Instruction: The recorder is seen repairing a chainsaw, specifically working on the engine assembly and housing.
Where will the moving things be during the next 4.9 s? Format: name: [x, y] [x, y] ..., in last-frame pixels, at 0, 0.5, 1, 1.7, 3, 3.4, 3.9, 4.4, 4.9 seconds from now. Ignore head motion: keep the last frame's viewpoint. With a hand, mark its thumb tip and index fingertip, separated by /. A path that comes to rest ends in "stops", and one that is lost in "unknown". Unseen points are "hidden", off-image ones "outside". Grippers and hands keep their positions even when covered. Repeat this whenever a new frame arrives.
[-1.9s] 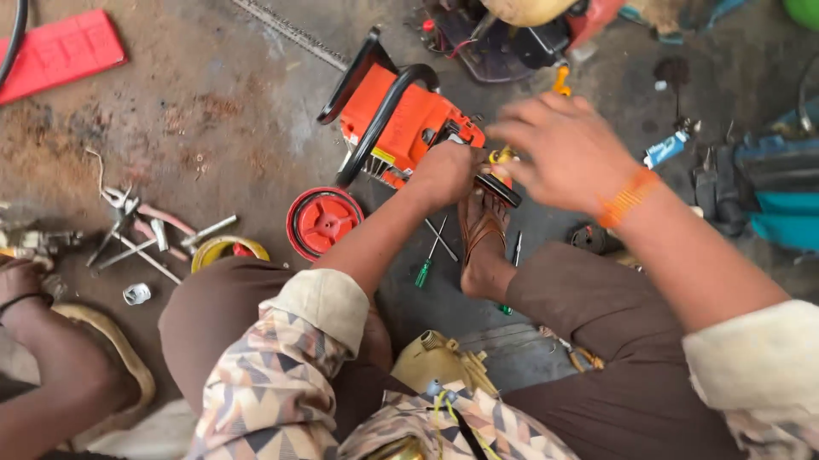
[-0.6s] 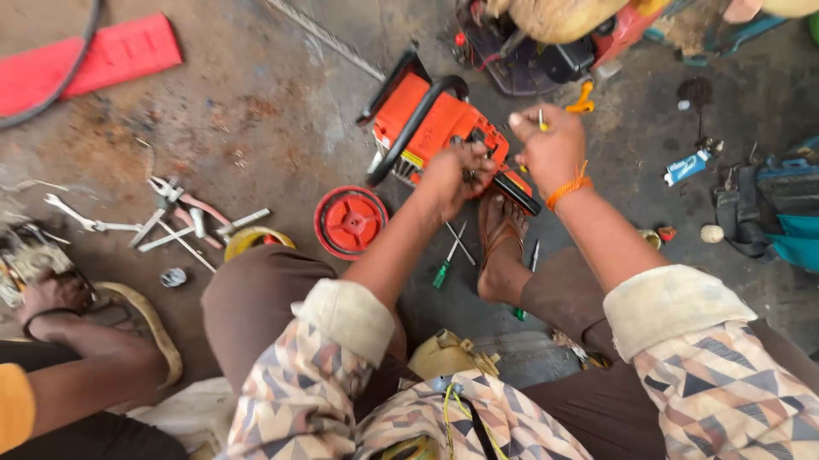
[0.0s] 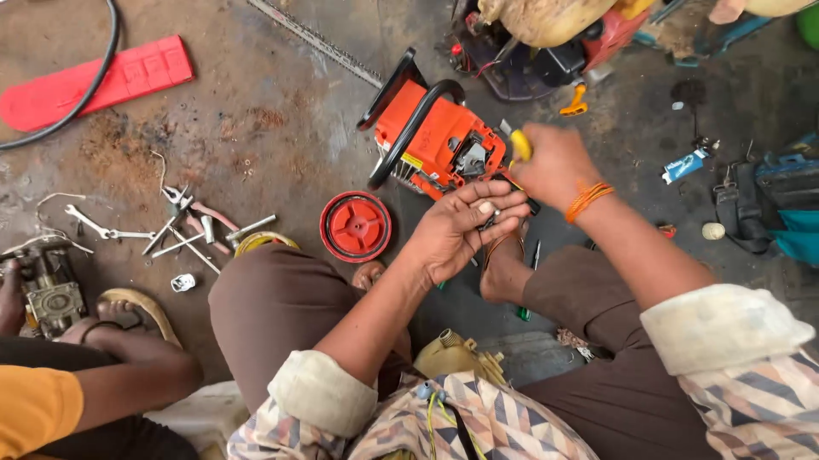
yellow and black T-handle screwdriver: [518, 146] [613, 243] [630, 237] [619, 265] [593, 249] [586, 253] [569, 214] [538, 183] [522, 174]
left hand: [488, 202]/[506, 186] [496, 193]/[506, 201] [495, 231]/[525, 197] [501, 218]/[525, 204] [496, 228]/[489, 217] [497, 223]/[491, 217] [500, 200]/[498, 180] [505, 214]/[490, 172] [476, 147]/[483, 138]
right hand: [515, 164]/[523, 147] [641, 279]/[642, 250] [662, 278]/[665, 257] [666, 299]/[654, 278] [629, 278]/[606, 248] [613, 279]/[589, 252] [590, 236]/[560, 212] [559, 193]/[535, 178] [535, 175]/[516, 162]

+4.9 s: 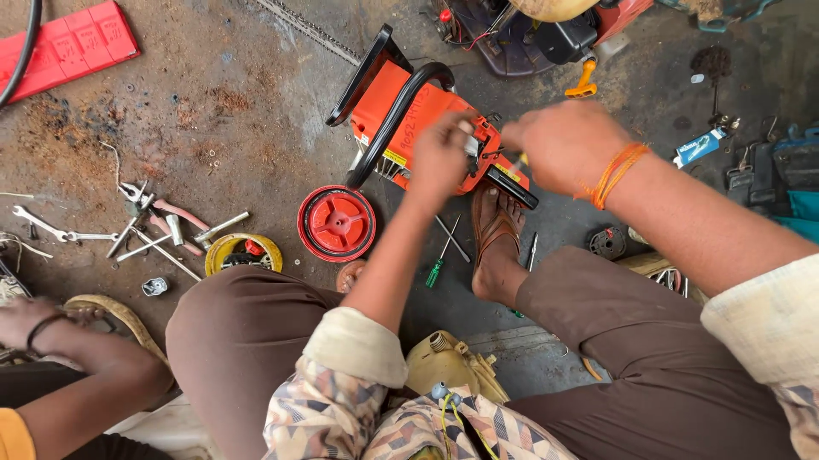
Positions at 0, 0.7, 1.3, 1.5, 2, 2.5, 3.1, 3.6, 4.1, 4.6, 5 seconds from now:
yellow and black T-handle screwdriver: [521, 158] [500, 133] [511, 134] [515, 137] [515, 137] [523, 142] [523, 118] [518, 119] [519, 158] [543, 139] [530, 156]
left hand: [469, 126]/[476, 114] [493, 167]/[500, 158] [500, 154]/[492, 149] [504, 159]/[502, 153] [499, 154]/[496, 151] [518, 157]/[511, 148] [506, 157]/[496, 155] [497, 162]/[512, 150] [514, 158]/[502, 159] [514, 159]/[514, 152] [518, 161]/[504, 162]
right hand: [535, 160]/[513, 145] [481, 138]/[510, 73] [524, 151]/[554, 91] [544, 123]/[561, 115] [520, 166]/[533, 97] [542, 156]/[542, 131] [515, 147]/[533, 133] [504, 154]/[516, 127] [525, 183]/[515, 137] [542, 123]/[569, 146] [545, 173]/[519, 137]

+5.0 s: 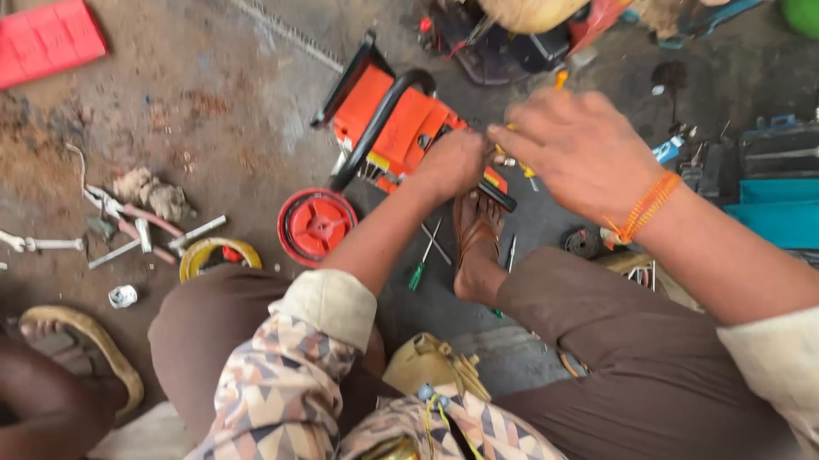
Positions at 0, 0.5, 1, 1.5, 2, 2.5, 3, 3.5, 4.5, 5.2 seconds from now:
yellow and black T-handle screwdriver: [508, 146] [510, 148] [502, 139] [497, 147] [503, 128] [487, 123] [496, 111] [571, 142] [569, 289] [483, 286]
left hand: [496, 155]/[483, 156] [495, 155]/[501, 143] [474, 156]/[482, 149] [486, 155]/[484, 150] [495, 153]/[487, 148] [475, 147]/[480, 141] [434, 130]/[444, 114] [425, 190]/[439, 191] [410, 197]/[428, 200] [407, 204]/[422, 206]
right hand: [523, 162]/[496, 128] [495, 204]/[524, 176] [507, 178]/[513, 97] [502, 167]/[492, 121] [547, 163]/[495, 141] [458, 150]/[472, 130] [465, 107]/[489, 124] [543, 170]/[569, 130] [600, 317]/[589, 301] [509, 324]/[496, 286]

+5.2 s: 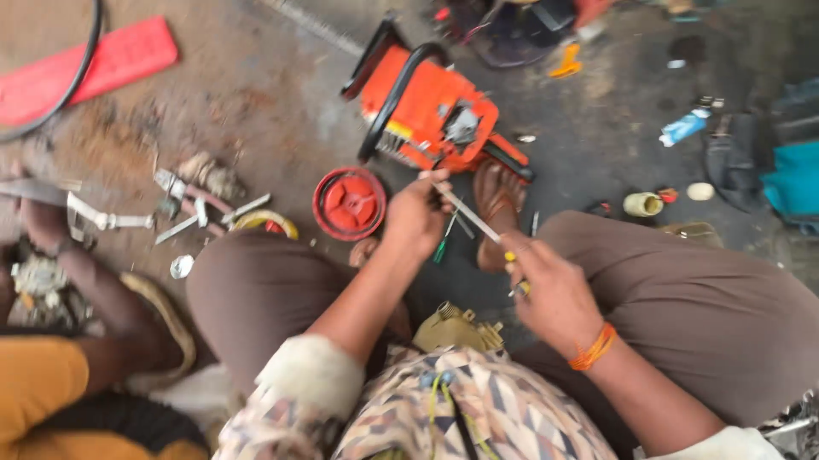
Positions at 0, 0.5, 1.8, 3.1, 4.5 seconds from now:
yellow and black T-handle screwdriver: [491, 234] [491, 217] [418, 112] [471, 97] [464, 96]
left hand: [429, 173]/[443, 175] [455, 169]/[458, 171] [447, 153]/[447, 150] [448, 143]/[451, 134] [452, 141]/[455, 127]
right hand: [516, 271]/[503, 232] [512, 266]/[500, 221] [401, 145]/[411, 97] [480, 114]/[488, 114] [453, 119]/[449, 118]

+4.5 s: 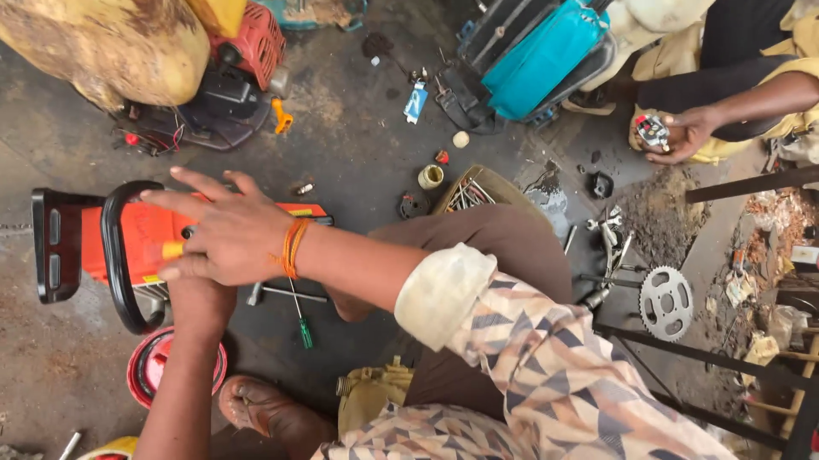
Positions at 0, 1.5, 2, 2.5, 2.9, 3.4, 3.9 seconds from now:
yellow and black T-handle screwdriver: [173, 252] hidden hidden hidden hidden hidden [211, 227]
left hand: [231, 264]/[225, 251] [222, 242]/[220, 233] unknown
right hand: [171, 284]/[181, 273] [181, 218]/[181, 206] [184, 186]/[186, 182] [185, 183]/[192, 180] [179, 190]/[185, 181] [221, 229]/[221, 220] [217, 252]/[185, 199]

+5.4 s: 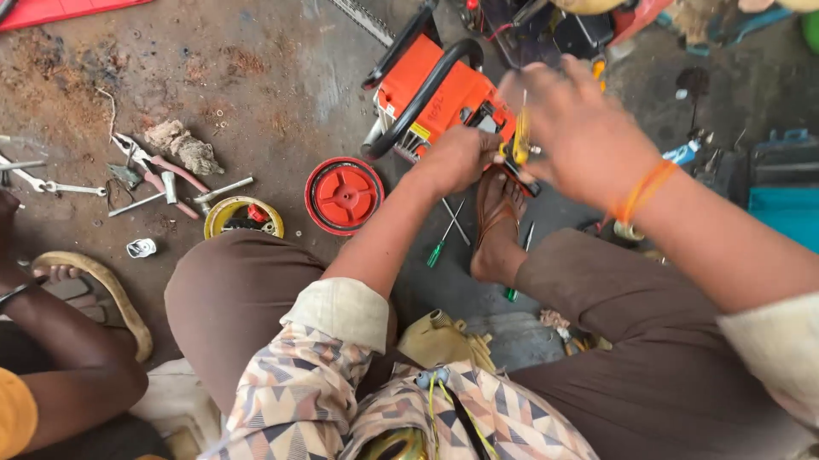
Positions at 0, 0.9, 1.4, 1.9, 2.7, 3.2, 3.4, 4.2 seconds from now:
yellow and black T-handle screwdriver: [520, 135] [506, 173] [548, 138] [616, 146] [628, 143] [595, 64] [578, 58] [513, 55]
left hand: [502, 161]/[499, 152] [453, 115]/[463, 102] [448, 101]/[459, 108] [466, 89]/[474, 85] [492, 114]/[496, 107] [491, 111]/[505, 90] [484, 117]/[499, 91] [502, 100]/[501, 95]
right hand: [520, 147]/[526, 104] [521, 178]/[510, 160] [571, 154]/[554, 132] [641, 176]/[642, 146] [639, 163]/[638, 135] [592, 74]/[615, 59] [576, 67]/[593, 50] [526, 79]/[540, 2]

